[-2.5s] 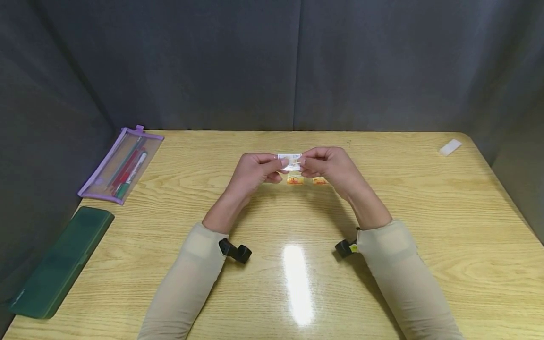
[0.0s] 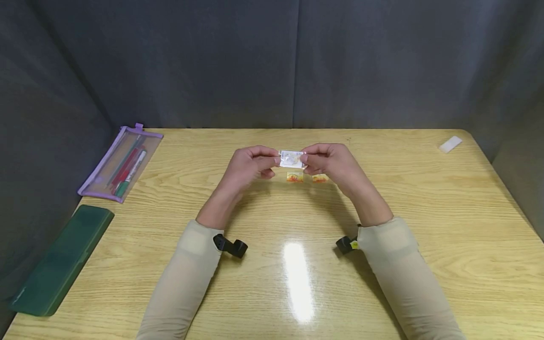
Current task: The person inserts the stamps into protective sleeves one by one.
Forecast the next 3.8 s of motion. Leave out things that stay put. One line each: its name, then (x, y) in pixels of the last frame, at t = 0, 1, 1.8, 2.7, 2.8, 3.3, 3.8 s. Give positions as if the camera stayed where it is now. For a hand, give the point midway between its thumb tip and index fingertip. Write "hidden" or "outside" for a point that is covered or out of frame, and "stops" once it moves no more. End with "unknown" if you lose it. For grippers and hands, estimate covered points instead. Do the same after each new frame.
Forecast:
white postage stamp: (291, 159) (270, 156) (264, 158) hidden hidden hidden hidden
clear plastic stamp sleeve: (291, 159) (270, 156) (264, 158) hidden hidden hidden hidden
left hand: (280, 158) (262, 155) (255, 156) (283, 150) (287, 151) (291, 156) (290, 159)
right hand: (301, 158) (305, 156) (312, 157) (304, 165) (303, 166) (296, 175) (298, 179)

